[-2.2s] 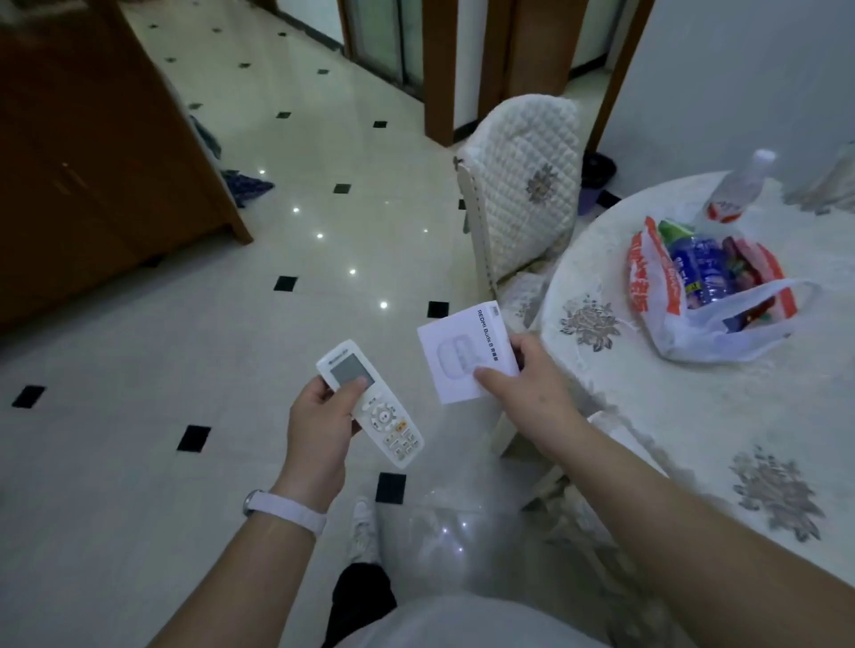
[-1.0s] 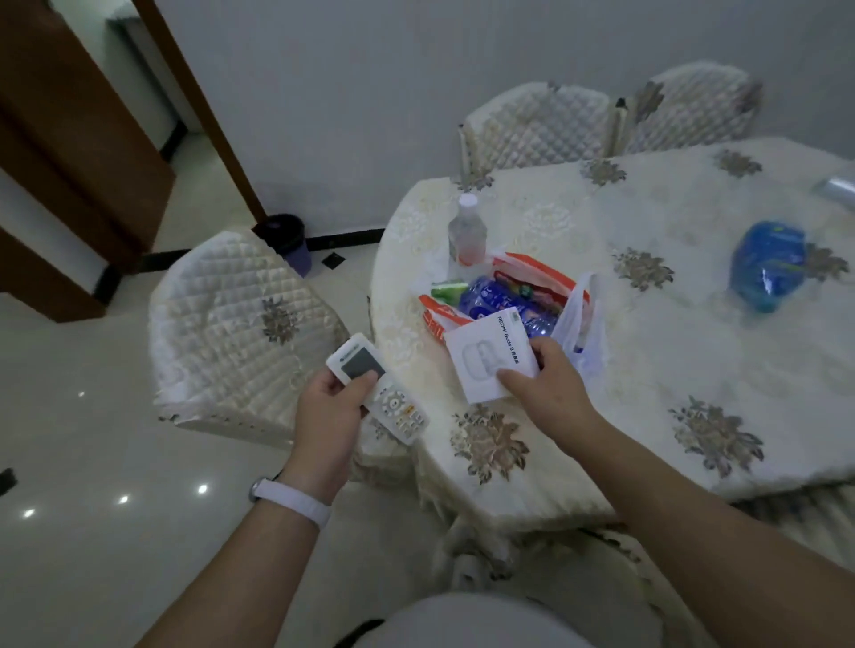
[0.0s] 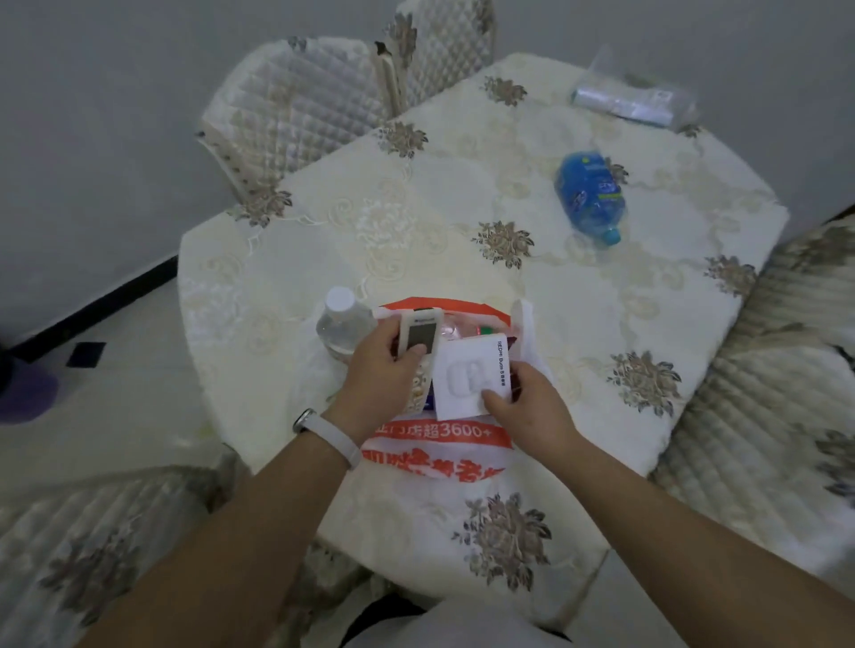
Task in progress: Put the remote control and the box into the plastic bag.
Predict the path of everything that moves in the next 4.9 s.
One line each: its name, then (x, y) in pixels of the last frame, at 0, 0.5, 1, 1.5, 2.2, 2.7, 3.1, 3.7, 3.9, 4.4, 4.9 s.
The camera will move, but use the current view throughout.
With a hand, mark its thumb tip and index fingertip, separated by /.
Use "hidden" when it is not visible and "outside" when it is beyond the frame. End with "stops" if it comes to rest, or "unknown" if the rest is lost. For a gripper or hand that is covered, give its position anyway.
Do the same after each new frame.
white remote control: (415, 358) (417, 383) (411, 399) (404, 375) (391, 374) (391, 365) (389, 369) (410, 399) (418, 409) (439, 439) (439, 439)
small white earbuds box: (472, 375) (478, 403) (472, 423) (464, 398) (440, 408) (440, 403) (431, 409) (378, 412) (377, 418) (387, 423) (387, 423)
left hand: (418, 343)/(425, 323) (422, 383)/(427, 341) (417, 455)/(395, 416) (404, 427)/(386, 398) (392, 434)/(367, 428) (382, 430)/(365, 432) (366, 437)/(354, 449) (378, 482)/(362, 489) (364, 486)/(347, 489) (379, 478)/(373, 472) (406, 497)/(403, 466)
right hand: (486, 389)/(491, 370) (489, 417)/(499, 414) (473, 440)/(494, 421) (475, 407)/(502, 400) (457, 418)/(481, 409) (454, 419)/(476, 401) (447, 420)/(471, 403) (401, 407)/(408, 384) (410, 411)/(420, 407) (553, 465)/(557, 465) (564, 492)/(563, 454)

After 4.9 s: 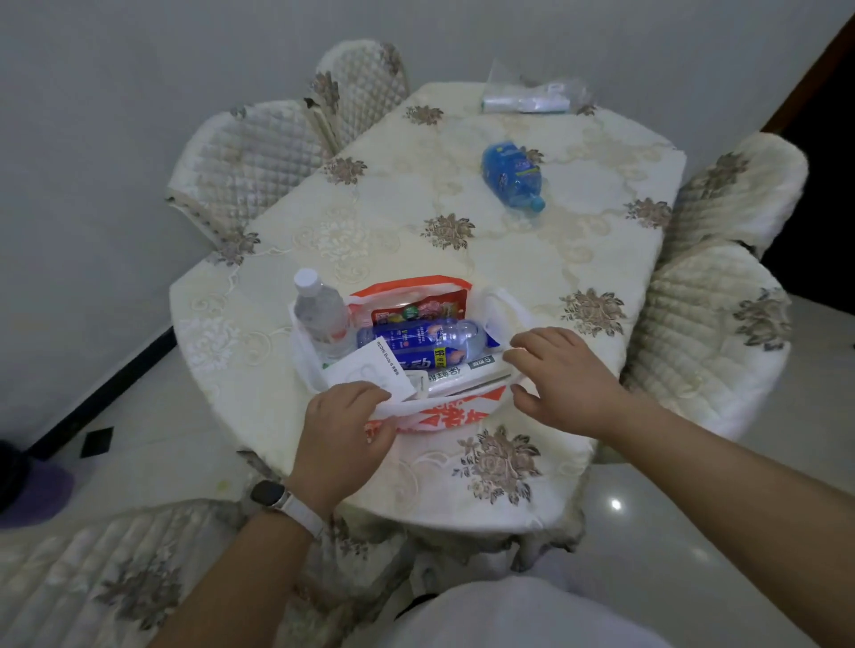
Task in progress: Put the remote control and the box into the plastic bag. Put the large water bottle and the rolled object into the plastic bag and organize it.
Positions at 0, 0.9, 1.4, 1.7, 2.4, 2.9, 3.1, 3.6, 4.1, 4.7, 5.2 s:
left hand: (390, 421)/(385, 403) outside outside outside outside outside outside (809, 31)/(798, 22) (715, 13)/(696, 11) (646, 36)/(628, 42) (591, 82)/(574, 95)
right hand: (519, 389)/(514, 362) outside outside outside outside outside outside (841, 25)/(826, 21) (729, 2)/(709, 4) (650, 9)/(629, 18) (567, 60)/(548, 63)

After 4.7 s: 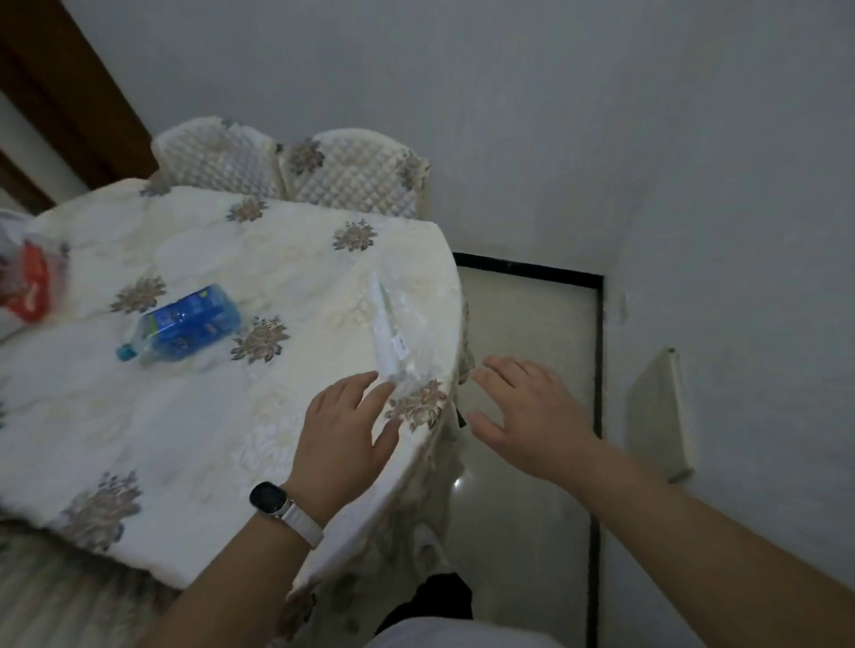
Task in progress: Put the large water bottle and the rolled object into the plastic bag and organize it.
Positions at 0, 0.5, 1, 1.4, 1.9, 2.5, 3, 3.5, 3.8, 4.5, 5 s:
large blue drink bottle: (184, 325) (184, 325) (184, 325) (188, 324) (198, 307) (251, 290) (205, 292) outside outside outside hidden
white roll in clear plastic wrap: (390, 330) (390, 330) (380, 330) (345, 297) (334, 274) (335, 273) (306, 268) (178, 473) outside outside outside
left hand: (393, 421)/(385, 391) (278, 351)/(270, 341) (232, 338)/(214, 345) (176, 305)/(184, 348) (205, 273)/(169, 305) (261, 269)/(238, 281) (230, 276)/(181, 280) (55, 598)/outside outside unknown
right hand: (472, 410)/(479, 384) (389, 323)/(402, 306) (361, 326)/(376, 299) (339, 296)/(328, 277) (329, 272)/(318, 264) (332, 269)/(334, 264) (307, 267)/(311, 262) (179, 484)/(179, 472) outside outside outside

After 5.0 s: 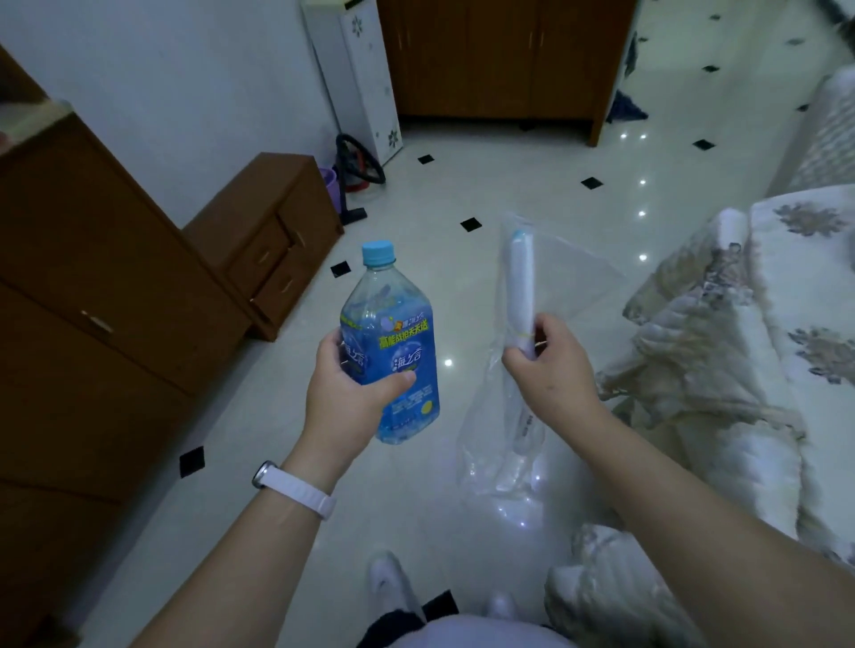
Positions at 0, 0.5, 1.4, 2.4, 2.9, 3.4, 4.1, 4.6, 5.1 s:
large blue drink bottle: (390, 347) (377, 210) (531, 94) (756, 36) outside outside outside outside outside
white roll in clear plastic wrap: (522, 347) (488, 231) (620, 135) (788, 91) outside outside outside outside outside
left hand: (411, 377)/(363, 328) (386, 229)/(365, 196) (533, 109)/(526, 79) (742, 49)/(759, 24) outside outside outside outside outside
right hand: (515, 351)/(522, 347) (472, 226)/(479, 223) (609, 119)/(618, 123) (785, 70)/(798, 65) outside outside outside outside outside

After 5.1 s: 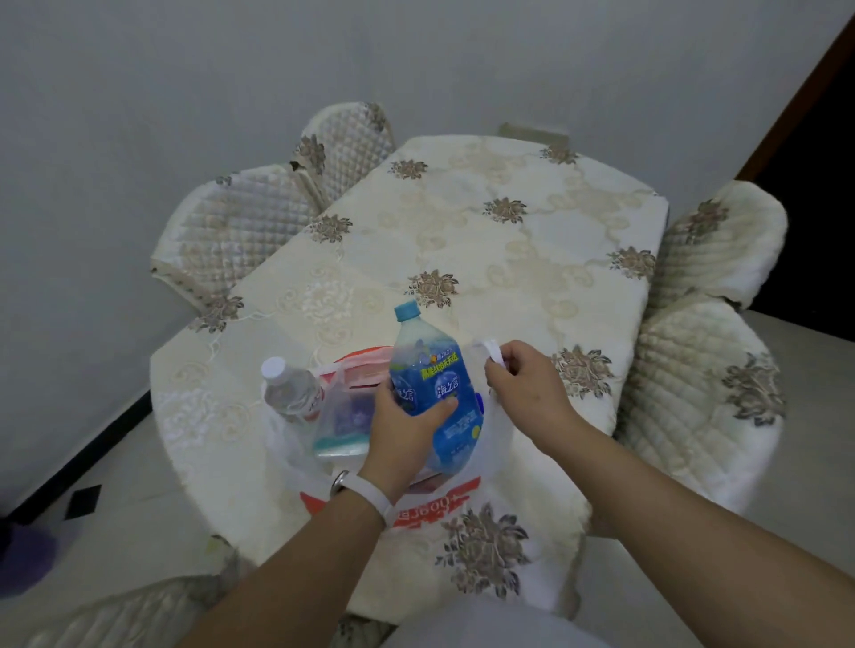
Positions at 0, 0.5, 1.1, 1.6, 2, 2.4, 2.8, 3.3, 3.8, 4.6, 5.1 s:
large blue drink bottle: (436, 391) (451, 397) (451, 434) (451, 434) (451, 434) (451, 434) (451, 434) (451, 434) (451, 434) (383, 524) (385, 532)
white and red plastic shopping bag: (387, 441) (403, 432) (416, 439) (390, 447) (381, 445) (371, 444) (355, 454) (354, 432) (365, 465) (369, 503) (359, 491)
left hand: (451, 402)/(412, 377) (471, 397)/(453, 400) (366, 437)/(363, 429) (298, 431)/(284, 439) (282, 423)/(260, 416) (252, 398)/(255, 411) (238, 370)/(235, 389) (189, 319)/(197, 327) (270, 411)/(276, 418) (254, 518)/(256, 489) (232, 510)/(237, 483)
right hand: (491, 366)/(492, 375) (483, 348)/(486, 353) (471, 360)/(472, 365) (429, 406)/(437, 423) (418, 415)/(432, 431) (418, 417)/(428, 432) (422, 390)/(434, 404) (457, 293)/(450, 302) (418, 388)/(415, 399) (391, 574)/(387, 521) (366, 568)/(342, 522)

